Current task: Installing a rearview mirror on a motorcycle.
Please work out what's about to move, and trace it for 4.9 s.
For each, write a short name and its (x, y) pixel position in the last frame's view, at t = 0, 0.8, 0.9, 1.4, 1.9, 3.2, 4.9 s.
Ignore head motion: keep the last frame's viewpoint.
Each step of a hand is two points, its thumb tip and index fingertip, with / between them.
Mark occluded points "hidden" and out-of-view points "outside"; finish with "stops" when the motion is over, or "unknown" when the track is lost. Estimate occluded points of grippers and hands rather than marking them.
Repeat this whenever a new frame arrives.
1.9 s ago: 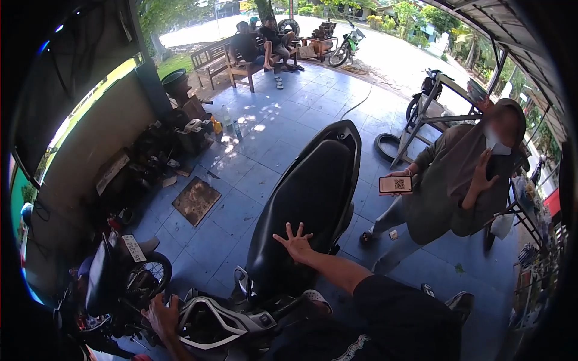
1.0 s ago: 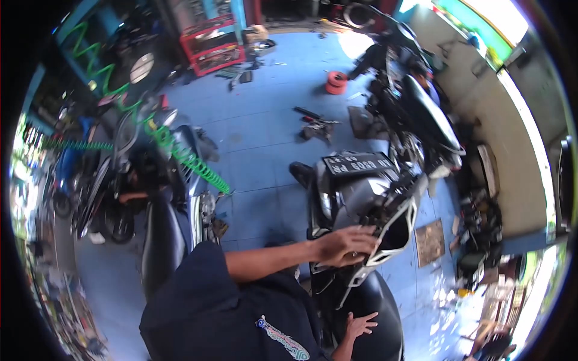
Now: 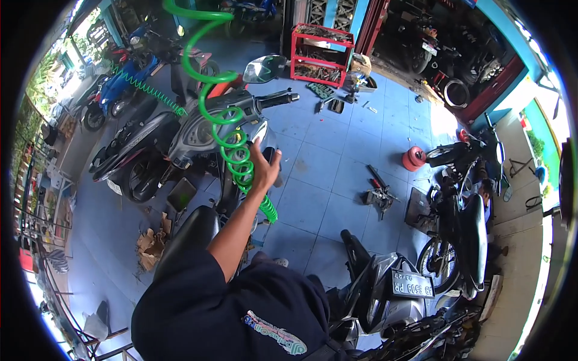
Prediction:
black rearview mirror: (265, 69) (263, 79) (256, 83) (268, 69) (262, 78) (272, 88) (266, 76)
left hand: (279, 154)/(257, 139) (244, 100)/(240, 97) (237, 106)/(233, 101) (249, 101)/(229, 93) (244, 109)/(229, 113) (277, 115)/(262, 129) (273, 125)/(260, 138)
right hand: (327, 306)/(337, 299) (345, 226)/(347, 225) (349, 217)/(350, 216) (361, 175)/(361, 175) (335, 123)/(332, 124) (245, 94)/(248, 99) (229, 107)/(238, 104)

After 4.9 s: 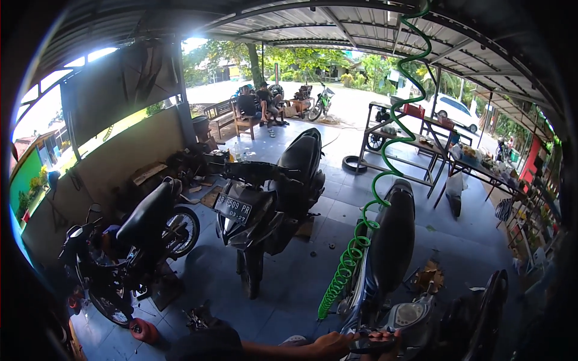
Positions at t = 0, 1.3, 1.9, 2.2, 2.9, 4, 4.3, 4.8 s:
black rearview mirror: (372, 345) outside (428, 338) (408, 331) (363, 329) (429, 335) (404, 299) (368, 319)
right hand: (399, 334)/(390, 338) outside/(396, 354) (443, 337)/(423, 335) (403, 323)/(402, 322) (364, 329)/(391, 319) (435, 342)/(419, 332) (382, 318)/(387, 315) (373, 324)/(382, 326)

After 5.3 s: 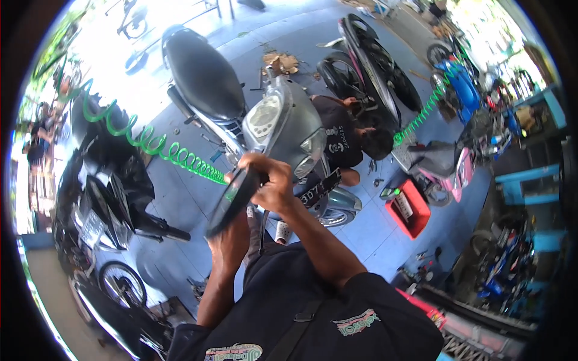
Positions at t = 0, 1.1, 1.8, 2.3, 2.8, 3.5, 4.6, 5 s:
black rearview mirror: (233, 200) (277, 101) (217, 112) (161, 179) (147, 166) (140, 156) (172, 180) (208, 192)
grey motorcycle handlebar with headlight and speedometer: (284, 126) (305, 138) (297, 136) (272, 133) (249, 132) (243, 134) (276, 138) (303, 136)
left hand: (243, 211)/(238, 199) (232, 206)/(223, 185) (226, 205)/(216, 192) (199, 196)/(191, 188) (183, 183)/(173, 167) (173, 166)/(164, 151) (198, 194)/(189, 184) (242, 216)/(232, 212)
right hand: (231, 181)/(242, 164) (293, 109)/(277, 113) (213, 141)/(237, 110) (184, 190)/(176, 162) (165, 170)/(162, 149) (153, 167)/(152, 133) (192, 175)/(196, 155) (222, 177)/(229, 157)

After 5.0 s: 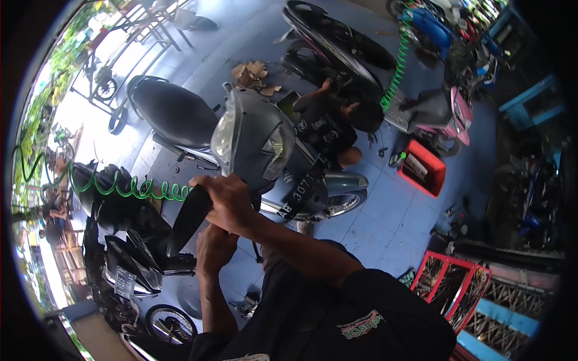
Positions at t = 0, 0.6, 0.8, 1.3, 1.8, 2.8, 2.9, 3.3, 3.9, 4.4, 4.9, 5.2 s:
black rearview mirror: (190, 219) (234, 223) (260, 210) (289, 201) (299, 130) (213, 127) (217, 128) (213, 175) (267, 200) (274, 204) (306, 166) (294, 124)
grey motorcycle handlebar with headlight and speedometer: (253, 140) (203, 161) (207, 156) stops
left hand: (237, 230)/(228, 230) (239, 232)/(230, 221) (252, 218)/(241, 209) (253, 219)/(239, 209) (252, 223)/(238, 210) (251, 221)/(237, 209) (253, 223)/(239, 211) (251, 221)/(238, 213) (245, 222)/(236, 211) (242, 219)/(237, 210) (249, 222)/(237, 212) (251, 223)/(238, 212)
right hand: (201, 203)/(196, 184) (214, 213)/(212, 200) (230, 211)/(231, 185) (262, 212)/(253, 174) (304, 125)/(267, 135) (216, 165)/(229, 150) (217, 164)/(230, 149) (221, 195)/(221, 182) (237, 185)/(245, 177) (240, 182)/(249, 182) (283, 160)/(265, 162) (300, 129)/(266, 141)

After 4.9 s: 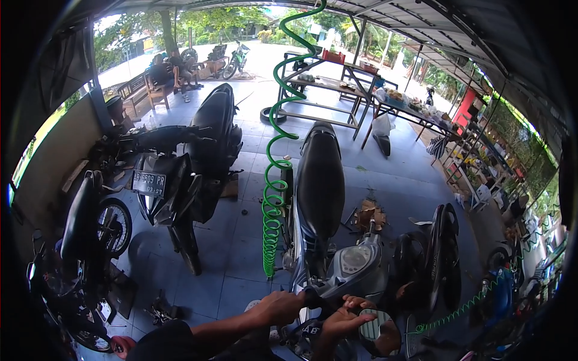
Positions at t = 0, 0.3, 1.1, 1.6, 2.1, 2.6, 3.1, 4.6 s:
black rearview mirror: (378, 332) (396, 305) (358, 254) (308, 286) (341, 336) (388, 330) (394, 298) (388, 291)
right hand: (374, 317)/(361, 306) (395, 310)/(373, 295) (341, 270)/(346, 266) (317, 289)/(324, 287) (342, 298)/(339, 304) (384, 304)/(368, 303) (375, 284)/(376, 282) (367, 275)/(367, 281)

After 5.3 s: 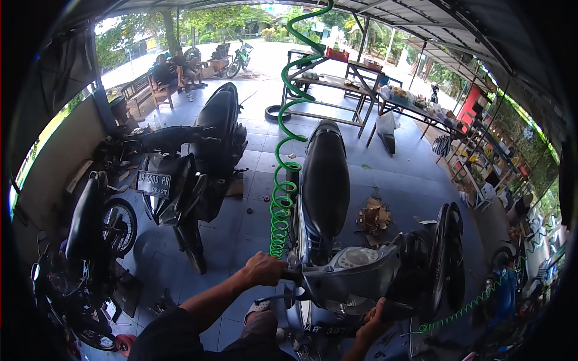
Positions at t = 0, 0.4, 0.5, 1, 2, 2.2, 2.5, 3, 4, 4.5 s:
black rearview mirror: (397, 311) (382, 319) (370, 320) (340, 338) (369, 247) (351, 239) (336, 239) (346, 241) (364, 310) (292, 318)
grey motorcycle handlebar with headlight and speedometer: (352, 275) (342, 273) (339, 271) (347, 275) (365, 261) stops
left hand: (276, 280)/(281, 274) (273, 238)/(277, 236) (274, 231)/(278, 229) (283, 237)/(290, 230) (304, 293)/(283, 275) (309, 295)/(286, 280) (306, 293)/(286, 277) (308, 277)/(305, 257) (296, 289)/(315, 260) (294, 285)/(316, 260)
right hand: (381, 299)/(382, 305) (365, 308)/(366, 312) (357, 312)/(356, 317) (328, 338)/(331, 334) (349, 264)/(341, 279) (337, 256)/(332, 267) (324, 257)/(330, 256) (331, 261)/(326, 264) (330, 291)/(336, 287) (306, 292)/(310, 277)

